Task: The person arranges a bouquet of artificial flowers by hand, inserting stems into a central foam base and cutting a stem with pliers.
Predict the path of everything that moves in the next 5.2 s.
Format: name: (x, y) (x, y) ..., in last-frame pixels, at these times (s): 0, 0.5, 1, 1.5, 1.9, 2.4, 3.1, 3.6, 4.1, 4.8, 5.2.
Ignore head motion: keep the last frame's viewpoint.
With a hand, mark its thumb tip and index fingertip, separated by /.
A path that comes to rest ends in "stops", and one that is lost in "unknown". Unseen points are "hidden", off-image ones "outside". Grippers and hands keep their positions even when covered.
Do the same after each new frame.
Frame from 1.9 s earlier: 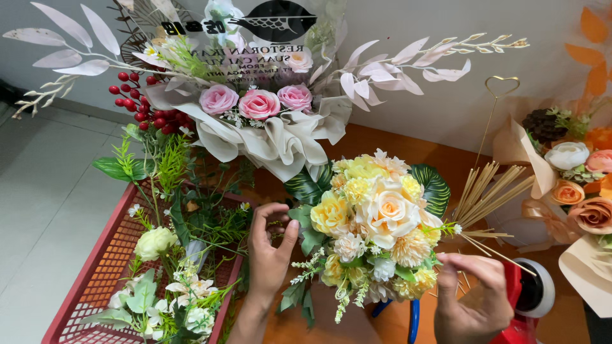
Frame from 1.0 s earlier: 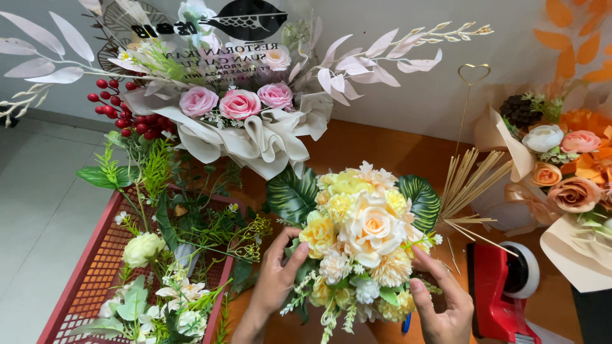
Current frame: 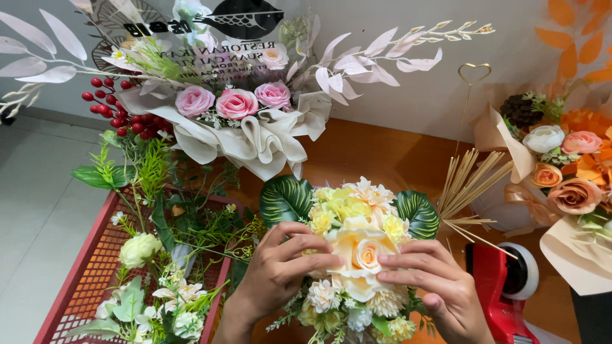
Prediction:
yellow and peach bouquet: (356, 256) (356, 256) (356, 256) (355, 252) (367, 193) (366, 186) (365, 183) (366, 183) (369, 187) stops
leafy sprig with two small white flowers: (342, 307) (342, 307) (342, 307) (342, 307) (342, 307) (342, 307) (355, 218) (360, 220) (570, 330) (280, 234) (202, 239)
left hand: (312, 251)/(339, 258) (321, 230)/(336, 215) (276, 235)/(290, 234) (263, 260)/(292, 240) (286, 211)/(297, 194) (296, 204)/(296, 188) (315, 217)/(301, 191) (317, 228)/(303, 197) (289, 222)/(287, 198) (48, 342)/(46, 321) outside
right hand: (431, 301)/(381, 278) (417, 231)/(409, 212) (444, 241)/(438, 232) (399, 282)/(390, 268) (397, 229)/(396, 216) (408, 228)/(420, 208) (364, 239)/(373, 212) (375, 231)/(377, 224) (564, 333)/(597, 309) (286, 267)/(300, 254) (207, 256)/(218, 248)

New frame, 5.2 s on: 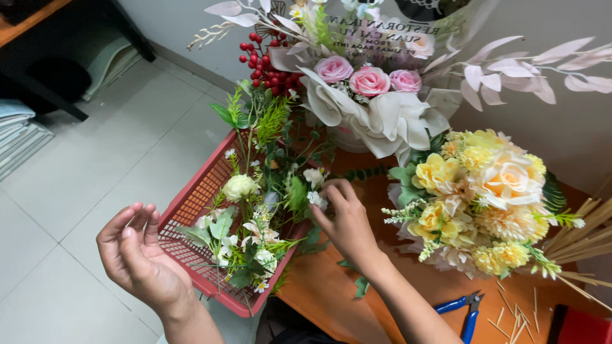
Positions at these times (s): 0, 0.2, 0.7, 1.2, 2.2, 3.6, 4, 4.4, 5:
leafy sprig with two small white flowers: (312, 189) (344, 183) stops
cream dahlia stem: (261, 232) (261, 232) (261, 232) (261, 232) (256, 235) (597, 319) (494, 247) (482, 254) (459, 245)
pale green rose stem: (240, 187) (240, 187) (250, 187) (325, 142) hidden (277, 246) stops
left hand: (131, 232)/(131, 215) (126, 230)/(129, 215) (146, 216)/(152, 205) (160, 205)/(169, 197) (240, 238)/(228, 232) (462, 240)/(475, 216) (447, 244)/(456, 231) (453, 245)/(449, 234) (449, 240)/(450, 228)
right hand: (312, 205)/(323, 202) (313, 196)/(327, 186) (251, 225)/(256, 214) (314, 179)/(303, 176) (297, 222)/(284, 213) (514, 252)/(519, 243) (476, 241)/(480, 228) (456, 243)/(462, 229) (443, 244)/(450, 227)

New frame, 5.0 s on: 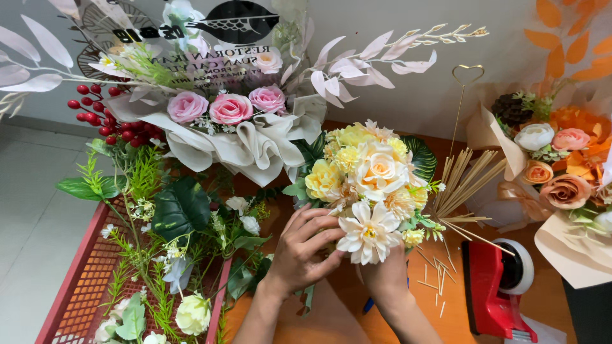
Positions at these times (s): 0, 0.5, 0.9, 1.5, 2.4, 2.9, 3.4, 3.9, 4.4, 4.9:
cream dahlia stem: (369, 232) (368, 235) (371, 238) (362, 234) (368, 231) (368, 232) (364, 230) (366, 249) stops
left hand: (345, 248)/(343, 235) (345, 244)/(342, 236) (346, 240)/(344, 235) (350, 247)/(344, 241) (354, 256)/(356, 243) (358, 238)/(354, 219) (341, 233)/(340, 223) (340, 227)/(343, 217) (316, 226)/(329, 222) (338, 257)/(310, 218)
right hand: (355, 239)/(355, 221) (357, 241)/(355, 222) (360, 236)/(361, 225) (358, 238)/(362, 240) (382, 249)/(378, 225) (391, 247)/(390, 243) (380, 240)/(387, 227) (404, 241)/(411, 228) (412, 221)/(402, 207) (430, 249)/(432, 242)

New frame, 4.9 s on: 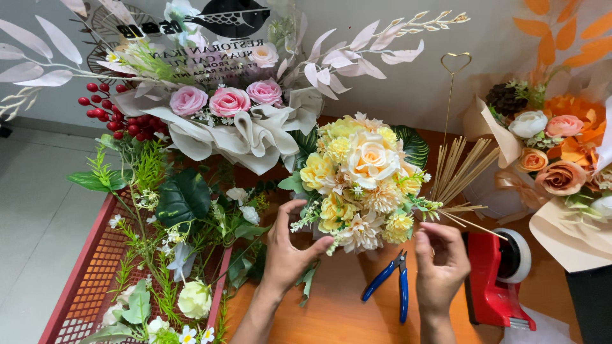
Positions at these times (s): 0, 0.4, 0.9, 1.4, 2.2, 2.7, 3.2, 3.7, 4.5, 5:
yellow and peach bouquet: (361, 178) (361, 178) (361, 178) (361, 178) (361, 178) (361, 178) (362, 186) (360, 230) stops
left hand: (331, 239)/(305, 204) (326, 234)/(311, 202) (311, 228)/(302, 195) (330, 234)/(344, 231) (285, 210)/(280, 187) (298, 229)/(304, 194) (291, 195)/(309, 193) (269, 217)/(276, 214) (293, 209)/(286, 188) (256, 224)/(248, 195)
right hand: (421, 232)/(424, 226) (402, 230)/(404, 221) (422, 232)/(414, 224) (389, 232)/(392, 224) (412, 223)/(412, 208) (411, 230)/(410, 216) (409, 216)/(400, 210) (425, 248)/(410, 241) (417, 223)/(419, 201) (430, 230)/(423, 209)

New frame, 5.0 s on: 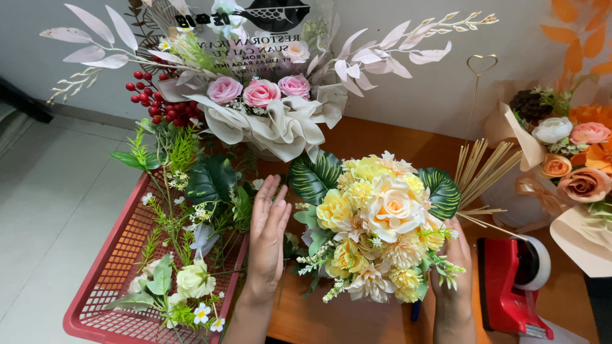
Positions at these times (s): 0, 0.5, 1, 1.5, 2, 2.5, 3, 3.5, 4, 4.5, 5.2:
leafy sprig with two small white flowers: (251, 196) (251, 196) (251, 196) (259, 199) (156, 199) (140, 210) (127, 240) stops
pale yellow carnation stem with leaves: (264, 250) (264, 250) (264, 250) (264, 250) (264, 250) (264, 250) (264, 250) (264, 250) (270, 250) (260, 254) (234, 228)
large dark green leaf: (211, 181) (211, 181) (211, 181) (211, 181) (190, 163) (175, 179) (172, 196) stops
feathery green sprig with tiny white flower: hidden hidden hidden hidden hidden hidden hidden hidden (268, 226) (241, 230) (179, 211)
left hand: (282, 202)/(274, 177) (171, 234)/(156, 215) (186, 245)/(190, 236) (241, 231)/(227, 220) (166, 239)/(160, 244) (148, 243)/(141, 252) (212, 246)/(226, 238) (196, 244)/(199, 214) (189, 232)/(195, 210) (196, 242)/(204, 227) (176, 242)/(177, 242)
right hand: (447, 223)/(441, 204) (412, 292)/(441, 278) (387, 265)/(404, 263) unknown

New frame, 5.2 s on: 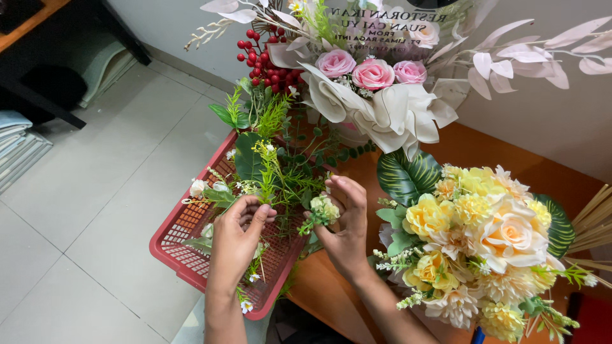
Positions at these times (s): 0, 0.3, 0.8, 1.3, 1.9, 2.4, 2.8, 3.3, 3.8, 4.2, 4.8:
pale yellow carnation stem with leaves: (324, 209) (324, 217) (309, 220) (320, 243) outside (439, 311) outside outside outside (561, 337) (536, 301)
feathery green sprig with tiny white flower: (268, 177) (284, 182) (303, 179) (280, 178) (290, 193) stops
left hand: (268, 207)/(267, 207) (281, 212)/(278, 219) (286, 246)/(300, 213) (277, 210)/(276, 207) (388, 250)/(382, 216) (413, 247)/(414, 220) (418, 250)/(413, 216) (545, 325)/(536, 321) (517, 308)/(537, 299) (515, 308)/(536, 301) (510, 307)/(519, 308)
right hand: (307, 215)/(336, 184) (306, 224)/(335, 206) (323, 236)/(346, 195) (310, 239)/(310, 247) outside outside outside/(580, 339) (606, 339)/(569, 308) (572, 321)/(534, 300) (518, 303)/(550, 299) (512, 290)/(515, 289)

